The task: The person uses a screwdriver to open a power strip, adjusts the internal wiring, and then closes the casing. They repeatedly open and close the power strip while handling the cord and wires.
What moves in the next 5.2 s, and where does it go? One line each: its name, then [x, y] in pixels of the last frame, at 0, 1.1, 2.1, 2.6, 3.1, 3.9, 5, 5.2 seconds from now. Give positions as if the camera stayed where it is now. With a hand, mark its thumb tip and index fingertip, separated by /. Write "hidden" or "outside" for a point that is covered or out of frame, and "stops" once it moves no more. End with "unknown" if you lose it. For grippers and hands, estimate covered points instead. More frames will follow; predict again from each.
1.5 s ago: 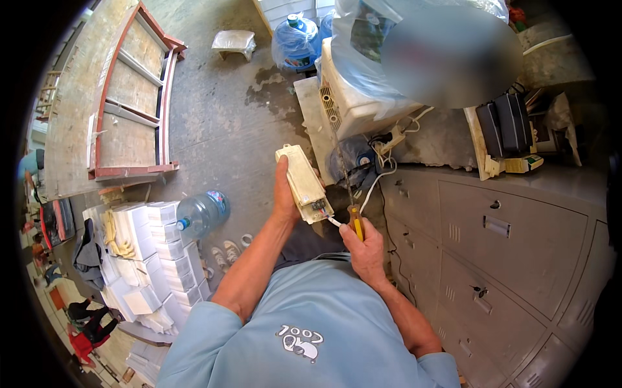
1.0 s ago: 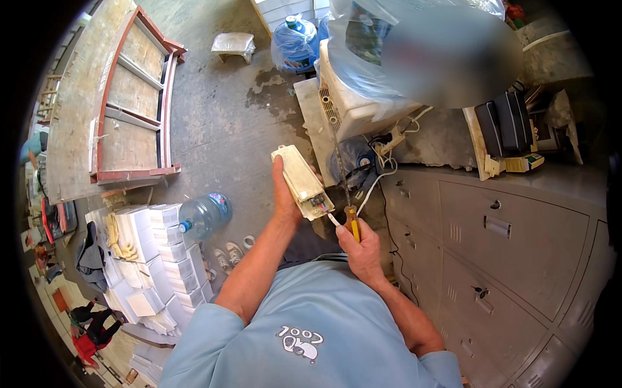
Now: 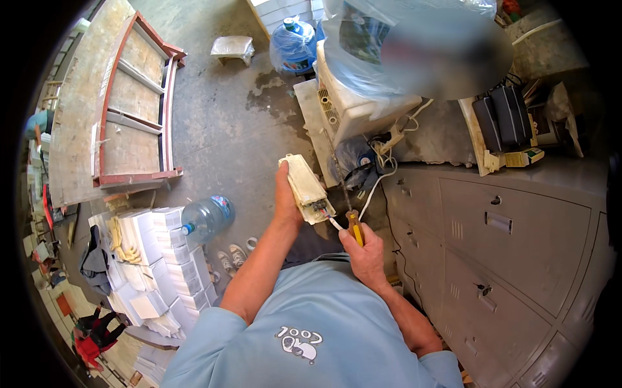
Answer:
cream power strip with blue sockets: [307, 188] [306, 189] [319, 181] [332, 184] [328, 178] [334, 175] [310, 178] [313, 176]
yellow-handled screwdriver: [352, 212] [352, 209] [377, 202] [371, 203] [370, 206] [368, 206] [363, 204] [361, 207]
left hand: [284, 160]/[310, 169] [282, 163]/[306, 167] [322, 178]/[322, 166] [343, 191]/[327, 167] [333, 166]/[310, 158] [340, 162]/[315, 163] [281, 150]/[310, 153] [281, 144]/[319, 156]
right hand: [343, 231]/[352, 241] [343, 228]/[350, 239] [364, 215]/[363, 219] [359, 215]/[358, 217] [360, 220]/[362, 225] [362, 218]/[365, 225] [353, 223]/[356, 225] [351, 228]/[353, 229]

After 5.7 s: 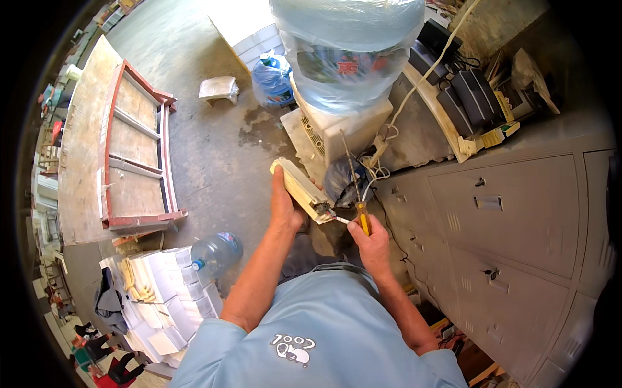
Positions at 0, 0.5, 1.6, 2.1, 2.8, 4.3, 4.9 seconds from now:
cream power strip with blue sockets: [303, 190] [317, 195] [310, 207] [307, 205] [308, 207] [394, 218] [338, 215]
yellow-handled screwdriver: [361, 204] [357, 198] [372, 232] [363, 238] [429, 197] [407, 235] [379, 223]
left hand: [275, 167]/[302, 171] [289, 187]/[282, 180] [300, 191]/[315, 205] [296, 189]/[314, 203] [297, 189]/[315, 204] [394, 234]/[377, 213] [336, 198]/[345, 215]
right hand: [350, 224]/[355, 225] [357, 218]/[361, 218] [379, 241]/[371, 246] [369, 248]/[365, 249] [425, 211]/[415, 210] [386, 241]/[388, 235] [368, 234]/[363, 236]

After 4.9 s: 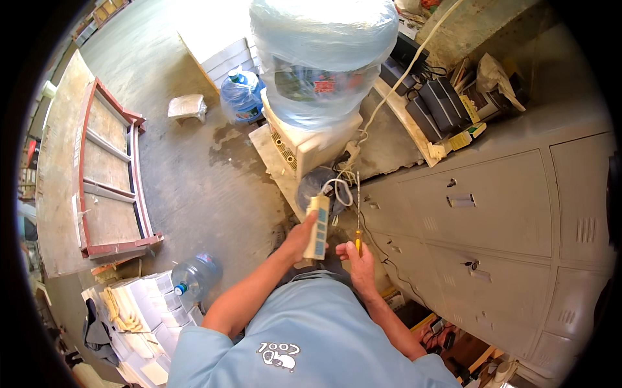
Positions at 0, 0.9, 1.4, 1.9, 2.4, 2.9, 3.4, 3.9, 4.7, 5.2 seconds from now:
cream power strip with blue sockets: [317, 228] [283, 243] [335, 244] [330, 236] [330, 230] [328, 227] [331, 228] [321, 234] [304, 215] [310, 201]
yellow-handled screwdriver: [359, 232] [376, 241] [375, 265] [388, 249] [444, 169] [447, 141] [446, 138] [443, 144] stops
left hand: [314, 212]/[323, 227] [286, 228]/[291, 246] [342, 226]/[340, 250] [333, 216]/[339, 237] [330, 209]/[340, 229] [326, 206]/[338, 227] [329, 208]/[340, 227] [318, 214]/[330, 235] [289, 199]/[315, 219] [297, 185]/[320, 204]
right hand: [349, 243]/[345, 245] [372, 250]/[367, 258] [371, 272]/[363, 278] [383, 259]/[375, 260] [438, 180]/[426, 182] [438, 142]/[431, 145] [431, 138]/[440, 147] [428, 149]/[438, 148] [354, 220]/[353, 225] [340, 197]/[340, 198]

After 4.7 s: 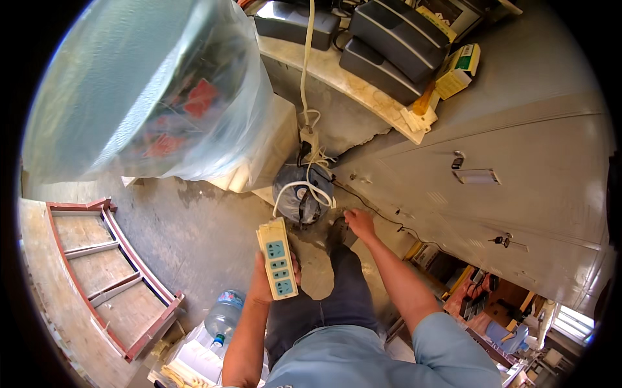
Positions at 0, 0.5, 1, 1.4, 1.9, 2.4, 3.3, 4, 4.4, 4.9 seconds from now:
cream power strip with blue sockets: [278, 259] [280, 233] [271, 249] [266, 251] [319, 207] [318, 201] [321, 201] [320, 201] [328, 208] [327, 204]
beige power strip with black plugs: [310, 144] [310, 144] [310, 144] [310, 144] [324, 166] [343, 179] [338, 181] [333, 174] stops
left hand: [253, 250]/[293, 256] [257, 222]/[293, 230] [247, 241]/[282, 246] [242, 249]/[280, 249] [319, 211]/[323, 211] [319, 197]/[314, 199] [315, 191]/[323, 202] [312, 189]/[321, 201] [326, 208]/[320, 207] [320, 189]/[315, 189]
right hand: [346, 212]/[348, 216] [320, 190]/[321, 191] [316, 166]/[321, 160] [319, 170]/[323, 172] [329, 197]/[333, 193] [342, 204]/[353, 205] [337, 198]/[336, 201] [329, 190]/[328, 196] [338, 194]/[332, 197] [341, 197]/[336, 204]

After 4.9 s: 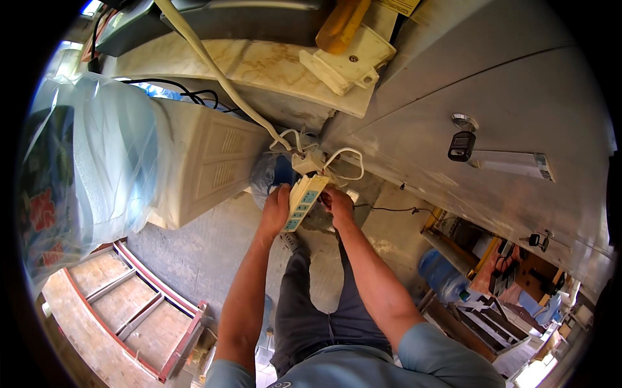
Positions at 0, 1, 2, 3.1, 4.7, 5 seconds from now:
cream power strip with blue sockets: [304, 202] [315, 201] [302, 200] [273, 287] [254, 294] [257, 289]
white plug with cord: hidden hidden hidden [407, 233] [290, 328] [293, 328]
beige power strip with black plugs: [310, 163] [315, 180] [301, 182] [264, 139] stops
left hand: [289, 188]/[289, 185] [309, 184]/[300, 176] [294, 185]/[292, 185] [254, 269]/[268, 281] [218, 280]/[258, 277] [221, 280]/[262, 271]
right hand: [328, 185]/[324, 193] [333, 194]/[335, 207] [330, 200]/[332, 207] [407, 224]/[403, 230] [288, 325]/[296, 324] [293, 321]/[301, 325]

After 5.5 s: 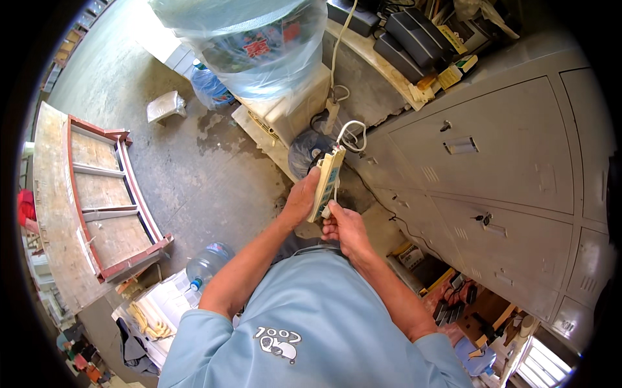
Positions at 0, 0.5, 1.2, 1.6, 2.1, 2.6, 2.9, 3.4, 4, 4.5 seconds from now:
cream power strip with blue sockets: [327, 183] [338, 184] [318, 177] [302, 189] [299, 196] [296, 193] [308, 190] [308, 189] [298, 192] [297, 194]
white plug with cord: [327, 210] [336, 211] [320, 210] [310, 210] [303, 219] stops
left hand: [314, 167]/[328, 184] [328, 170]/[330, 188] [314, 177]/[312, 190] [292, 176]/[309, 190] [286, 181]/[306, 193] [283, 181]/[305, 187] [310, 195]/[298, 195] [309, 192]/[301, 195] [290, 179]/[307, 191] [286, 180]/[306, 191]
right hand: [332, 201]/[328, 217] [345, 195]/[333, 216] [328, 198]/[327, 214] [319, 198]/[321, 218] [331, 212]/[335, 226] [333, 211]/[336, 224] [338, 211]/[340, 224] [334, 210]/[337, 223] [324, 215]/[327, 228] [305, 207]/[308, 227]

